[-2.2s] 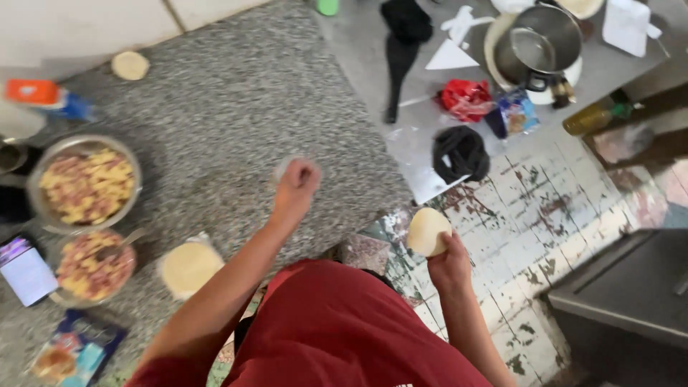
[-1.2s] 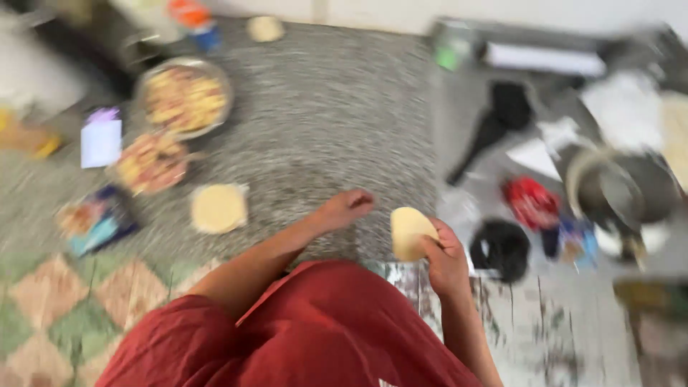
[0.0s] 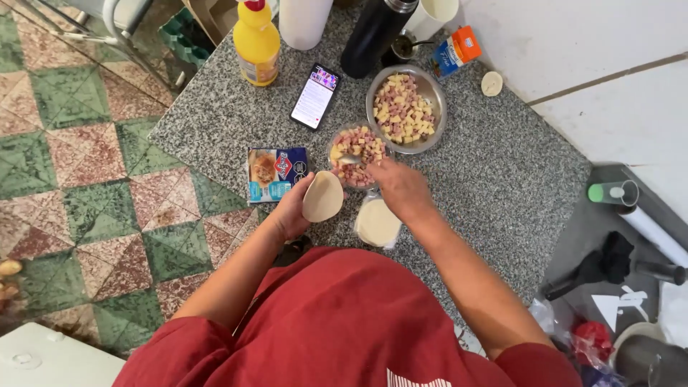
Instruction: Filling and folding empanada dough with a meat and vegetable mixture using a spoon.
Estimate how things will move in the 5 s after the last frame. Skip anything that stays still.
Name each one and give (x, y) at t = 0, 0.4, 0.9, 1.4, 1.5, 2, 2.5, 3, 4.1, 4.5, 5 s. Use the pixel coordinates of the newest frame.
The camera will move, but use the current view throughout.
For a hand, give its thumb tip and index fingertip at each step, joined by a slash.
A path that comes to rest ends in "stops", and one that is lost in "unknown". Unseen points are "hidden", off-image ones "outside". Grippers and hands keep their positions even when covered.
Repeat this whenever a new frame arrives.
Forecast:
round empanada dough disc: (323, 197) (323, 197) (325, 194) (324, 194) (324, 194) (322, 191) (321, 191) (315, 188) (350, 147) (362, 135) (349, 132)
metal spoon: (360, 161) (378, 142) (388, 155) (391, 155) (390, 155) (384, 170) (388, 174) (387, 174) (382, 160) (373, 145) (387, 154)
left hand: (311, 173)/(336, 172) (315, 172)/(337, 172) (315, 171)/(338, 171) (315, 171)/(338, 171) (315, 171)/(337, 171) (314, 168)/(335, 171) (314, 167)/(334, 173) (307, 162)/(329, 164) (327, 119)/(353, 125) (343, 107)/(368, 113) (327, 112)/(354, 106)
right hand: (378, 175)/(368, 175) (396, 162)/(382, 154) (400, 174)/(391, 158) (404, 176)/(396, 160) (403, 178)/(395, 164) (396, 182)/(390, 173) (398, 186)/(392, 173) (395, 186)/(391, 170) (393, 177)/(388, 160) (381, 174)/(377, 154) (399, 166)/(393, 150)

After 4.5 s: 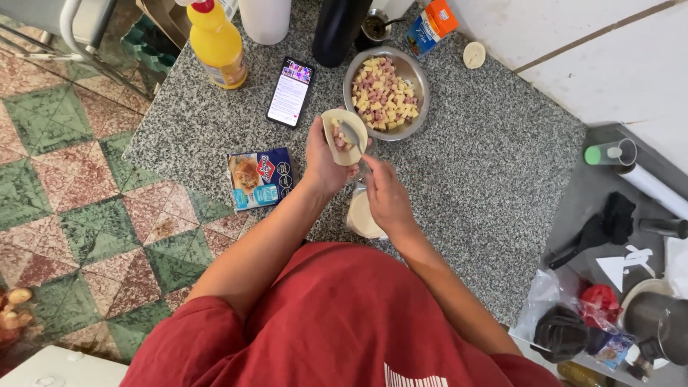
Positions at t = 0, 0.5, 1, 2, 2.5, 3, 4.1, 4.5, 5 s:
round empanada dough disc: (344, 137) (331, 135) (291, 153) (291, 158) (291, 157) (290, 156) (337, 145) (338, 144) (334, 140)
metal spoon: (357, 145) (371, 154) (345, 172) (342, 170) (348, 178) (346, 181) (356, 143) (355, 142) (366, 157)
left hand: (320, 111)/(347, 113) (305, 117)/(333, 107) (263, 139)/(288, 125) (264, 141)/(288, 130) (264, 142)/(287, 130) (265, 141)/(288, 129) (319, 122)/(340, 113) (316, 122)/(343, 113) (311, 119)/(338, 109)
right hand: (368, 175)/(362, 154) (384, 166)/(377, 149) (362, 187)/(348, 175) (358, 187)/(344, 175) (362, 189)/(352, 174) (361, 190)/(350, 177) (366, 175)/(357, 156) (373, 171)/(361, 153) (376, 173)/(366, 154)

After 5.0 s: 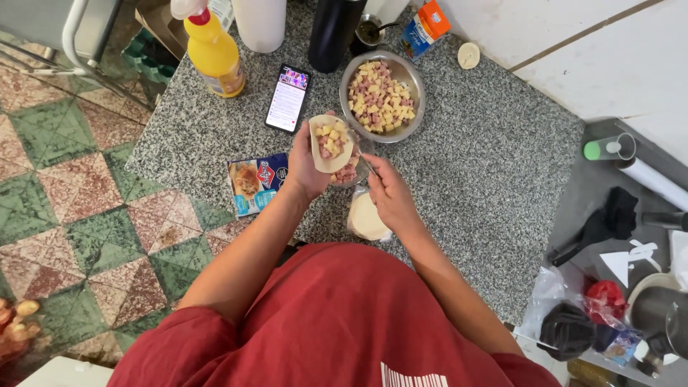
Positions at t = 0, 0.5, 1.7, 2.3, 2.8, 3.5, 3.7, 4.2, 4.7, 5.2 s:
round empanada dough disc: (331, 143) (321, 147) (310, 152) (297, 162) (330, 172) (343, 158) (343, 155) (358, 155) (371, 157) (375, 169)
left hand: (307, 123)/(334, 112) (298, 129)/(322, 118) (283, 137)/(309, 125) (271, 144)/(296, 134) (309, 146)/(339, 148) (336, 158)/(332, 138) (333, 150)/(333, 136) (344, 150)/(353, 136) (362, 164)/(367, 144) (359, 170)/(372, 151)
right hand: (373, 175)/(363, 156) (371, 184)/(360, 166) (384, 183)/(372, 170) (357, 177)/(355, 167) (354, 165)/(352, 167) (362, 159)/(361, 165) (360, 160)/(357, 159) (357, 159)/(364, 150) (360, 160)/(368, 152) (362, 168)/(365, 163)

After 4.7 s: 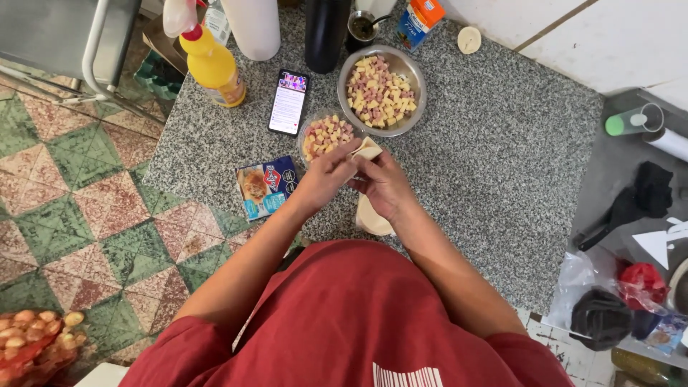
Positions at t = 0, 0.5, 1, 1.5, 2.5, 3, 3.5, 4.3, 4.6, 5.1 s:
round empanada dough disc: (365, 152) (370, 163) (358, 170) (359, 177) (371, 187) (376, 187) (382, 186) (390, 185) (390, 190) (393, 195)
left hand: (357, 159)/(361, 139) (354, 165)/(367, 145) (341, 164)/(347, 159) (342, 161)/(354, 164) (373, 179)/(372, 174) (375, 184)/(372, 174) (375, 176)/(375, 170) (389, 181)/(381, 175) (385, 181)/(385, 176) (388, 182)/(393, 180)
right hand: (354, 156)/(362, 146) (358, 163)/(361, 158) (375, 170)/(375, 171) (373, 174)/(371, 170) (376, 182)/(375, 175) (384, 181)/(379, 177) (394, 180)/(386, 171) (399, 184)/(394, 167) (398, 187)/(392, 175) (402, 188)/(395, 180)

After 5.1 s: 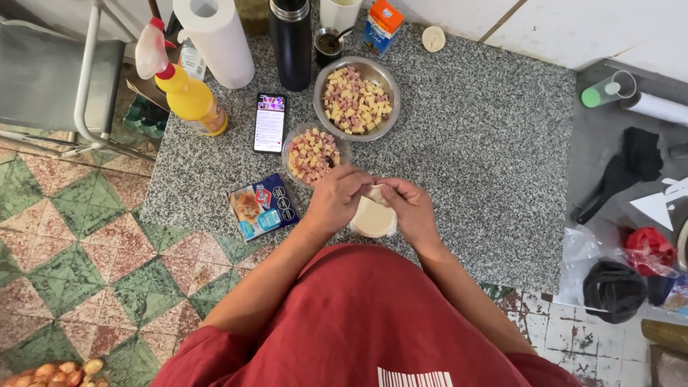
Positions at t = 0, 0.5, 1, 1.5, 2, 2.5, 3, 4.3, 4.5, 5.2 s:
round empanada dough disc: (376, 193) (378, 193) (379, 195) (380, 195) (392, 182) (394, 192) (403, 188) (470, 224) (484, 212) (499, 210)
left hand: (369, 182)/(373, 180) (376, 187)/(374, 175) (379, 185)/(377, 175) (375, 182)/(375, 182) (390, 195)/(388, 167) (390, 198)/(392, 176) (399, 178)/(393, 173) (473, 215)/(465, 212) (475, 215)/(469, 195) (491, 215)/(484, 197)
right hand: (384, 186)/(377, 179) (384, 190)/(380, 183) (385, 186)/(379, 183) (385, 185)/(379, 185) (408, 174)/(401, 173) (406, 182)/(401, 175) (422, 184)/(416, 176) (482, 213)/(477, 211) (501, 211)/(496, 209) (514, 207)/(508, 210)

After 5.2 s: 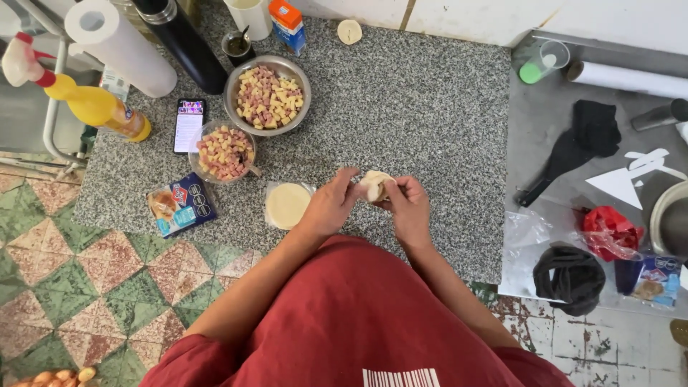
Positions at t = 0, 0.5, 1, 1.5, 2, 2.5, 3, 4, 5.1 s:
round empanada dough disc: (375, 186) (371, 196) (373, 197) (374, 200) (376, 197) (379, 194) (382, 192) (379, 182) (337, 54)
left hand: (363, 191)/(359, 173) (360, 195)/(357, 188) (363, 189)/(355, 190) (370, 189)/(370, 184) (367, 187)/(370, 181) (367, 187)/(369, 182) (366, 182)/(373, 182) (365, 186)/(362, 172) (237, 219)/(242, 213)
right hand: (390, 182)/(388, 186) (369, 197)/(376, 181) (367, 201)/(376, 187) (366, 202)/(372, 187) (374, 200)/(380, 185) (378, 193)/(381, 175) (385, 193)/(385, 175) (379, 187)/(386, 173) (344, 50)/(345, 50)

